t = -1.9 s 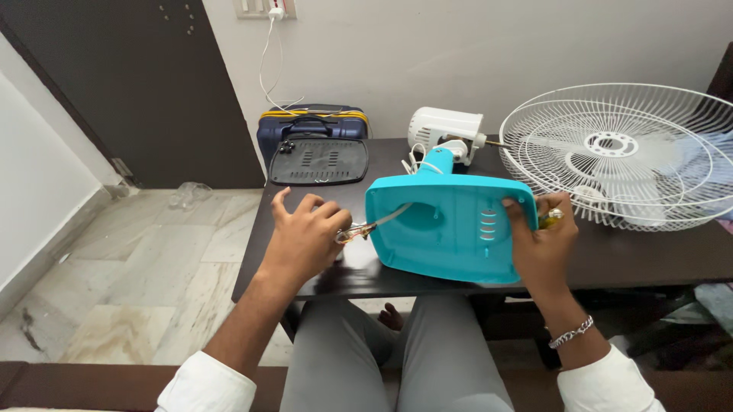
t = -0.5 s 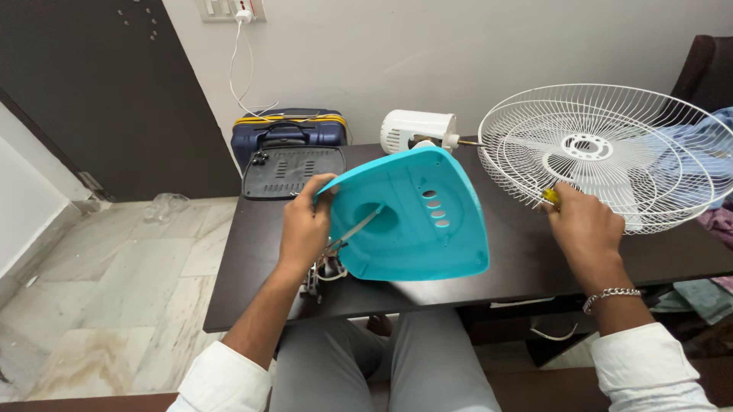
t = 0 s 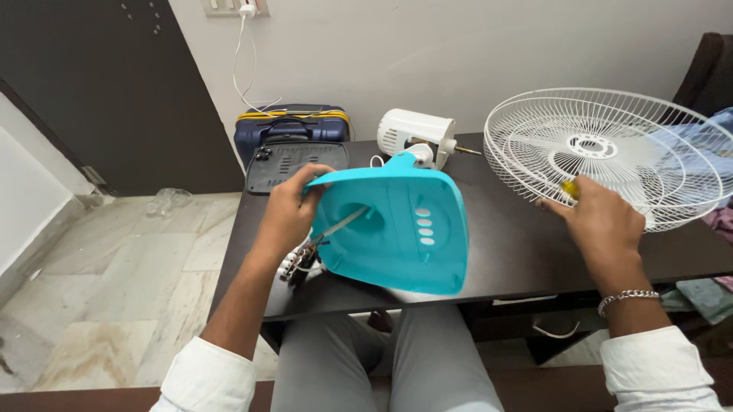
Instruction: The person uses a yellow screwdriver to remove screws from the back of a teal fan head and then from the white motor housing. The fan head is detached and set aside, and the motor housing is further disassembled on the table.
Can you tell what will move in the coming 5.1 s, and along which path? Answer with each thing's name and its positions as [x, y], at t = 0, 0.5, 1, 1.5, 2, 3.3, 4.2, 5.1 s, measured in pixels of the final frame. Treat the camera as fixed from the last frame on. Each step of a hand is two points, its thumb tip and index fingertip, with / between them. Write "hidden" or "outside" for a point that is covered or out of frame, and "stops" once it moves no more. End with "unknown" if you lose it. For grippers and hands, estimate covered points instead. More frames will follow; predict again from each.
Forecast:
teal fan stand with white motor: [396, 204] [390, 212] [368, 219] [327, 204] [322, 197] [353, 204] [339, 201] [338, 197]
yellow screwdriver: [569, 189] [550, 192] [469, 196] [462, 143] [450, 161] [531, 157] [504, 196] [501, 199]
wired push-button switch assembly: [297, 263] [260, 253] [237, 246] [221, 241] [237, 217] hidden hidden hidden
left hand: [320, 186]/[330, 172] [330, 222]/[316, 188] [294, 230]/[295, 208] [246, 221]/[251, 215] [246, 207]/[254, 191] [454, 192]/[454, 167] [455, 217]/[443, 199] [460, 218]/[467, 196]
right hand: [541, 205]/[575, 197] [515, 203]/[551, 193] [445, 200]/[470, 212] [437, 147]/[444, 129] [426, 176]/[434, 150] [514, 152]/[514, 153] [493, 192]/[495, 197] [500, 207]/[491, 203]

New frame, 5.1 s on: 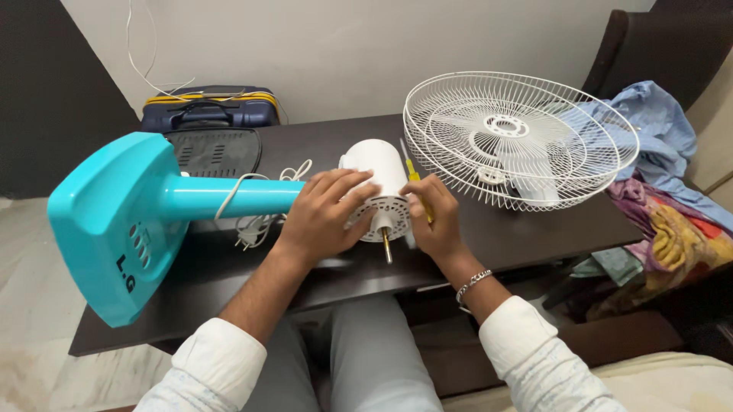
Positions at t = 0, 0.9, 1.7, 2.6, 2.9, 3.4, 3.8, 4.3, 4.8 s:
teal fan stand with white motor: [223, 198] [233, 189] [236, 185] [225, 188] stops
yellow screwdriver: [416, 187] [412, 203] [416, 229] [430, 218] [426, 212] [425, 195] [421, 175] [402, 188] [409, 188]
left hand: [372, 211]/[375, 187] [388, 191]/[396, 167] [346, 218]/[392, 166] [346, 225]/[387, 157] [347, 224]/[386, 153] [348, 219]/[385, 149] [349, 214]/[387, 144] stops
right hand: [414, 195]/[407, 192] [410, 205]/[411, 198] [407, 225]/[421, 225] [410, 214]/[423, 203] [406, 206]/[418, 195] [408, 194]/[432, 182] [407, 179]/[433, 151] [410, 206]/[411, 194] [416, 198]/[423, 177]

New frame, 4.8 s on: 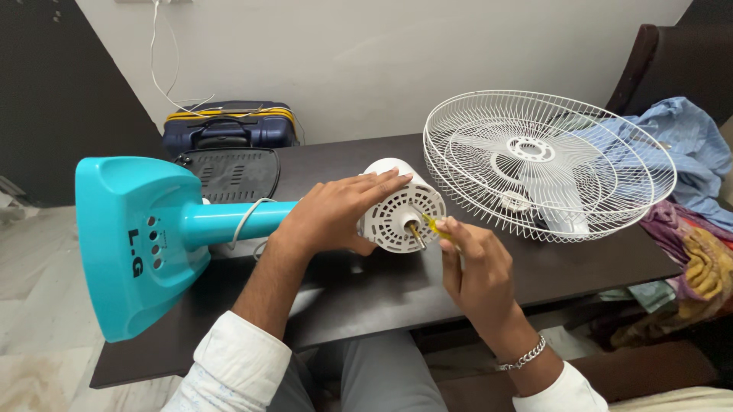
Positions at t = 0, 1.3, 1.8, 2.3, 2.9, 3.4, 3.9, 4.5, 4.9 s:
right hand: [442, 236]/[451, 217] [432, 243]/[459, 237] [436, 234]/[443, 230] [439, 236]/[445, 225] [427, 239]/[438, 220] [424, 238]/[439, 213] [440, 234]/[445, 213] [441, 242]/[449, 220] [442, 227]/[447, 212]

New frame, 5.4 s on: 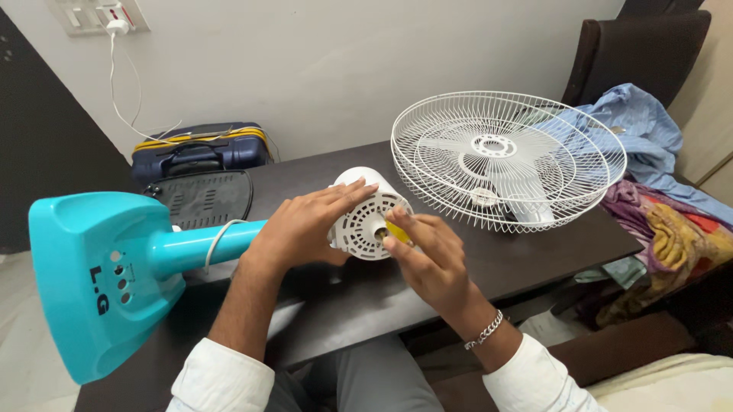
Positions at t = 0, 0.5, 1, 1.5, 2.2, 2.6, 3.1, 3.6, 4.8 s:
yellow screwdriver: [396, 231] [394, 225] [399, 226] [403, 238] [397, 223] [400, 228] [405, 234] [412, 219] [393, 208]
right hand: [389, 238]/[391, 230] [388, 245]/[397, 224] [384, 244]/[395, 225] [401, 244]/[409, 227] [396, 234]/[403, 221] [392, 233]/[408, 215] [391, 239]/[408, 215] [384, 222]/[396, 212] [375, 218]/[380, 205]

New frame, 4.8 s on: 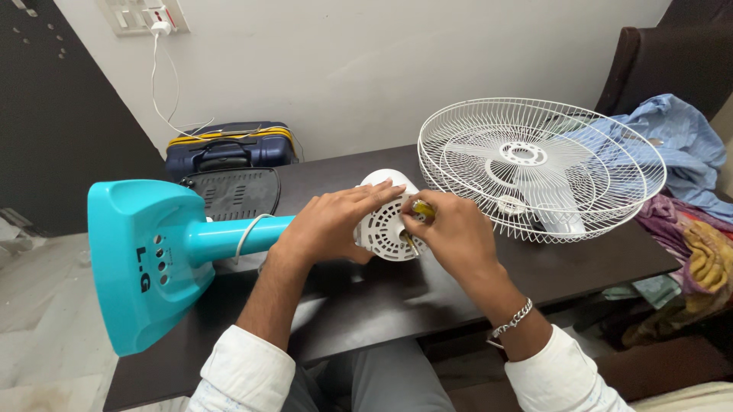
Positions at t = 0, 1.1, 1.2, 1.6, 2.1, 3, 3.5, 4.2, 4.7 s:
yellow screwdriver: [421, 209] [425, 205] [422, 209] [421, 212] [419, 211] [419, 208] [416, 205] [483, 231] [470, 235]
small metal screw: hidden hidden hidden hidden hidden [402, 212] [402, 213] [462, 229] [462, 229]
right hand: [403, 219]/[408, 206] [401, 217]/[414, 206] [402, 216]/[416, 203] [403, 221]/[409, 208] [400, 217]/[413, 204] [399, 224]/[410, 208] [400, 219]/[410, 203] [462, 233]/[469, 224] [466, 236]/[471, 229]

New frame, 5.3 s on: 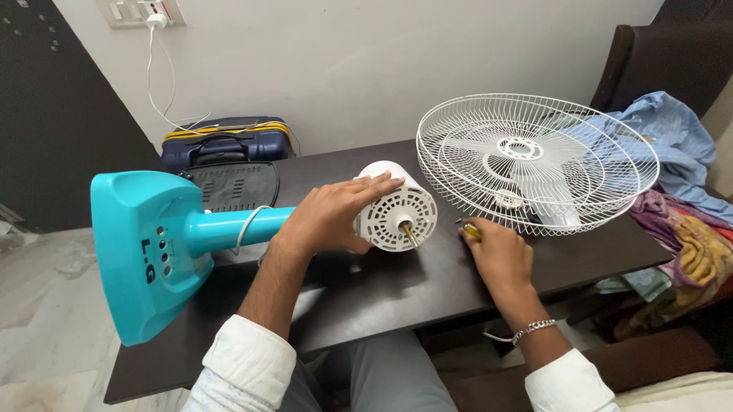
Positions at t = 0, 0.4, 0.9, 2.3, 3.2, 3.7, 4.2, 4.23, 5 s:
yellow screwdriver: [471, 232] [491, 232] [512, 246] [443, 254] [440, 239] [438, 237] [431, 227] stops
right hand: [461, 232]/[467, 220] [474, 231]/[477, 222] [516, 223]/[494, 222] [419, 246]/[425, 231] [421, 234]/[447, 232] [426, 238]/[446, 233] [431, 237]/[437, 216] [431, 239]/[436, 220] [461, 265]/[449, 269]

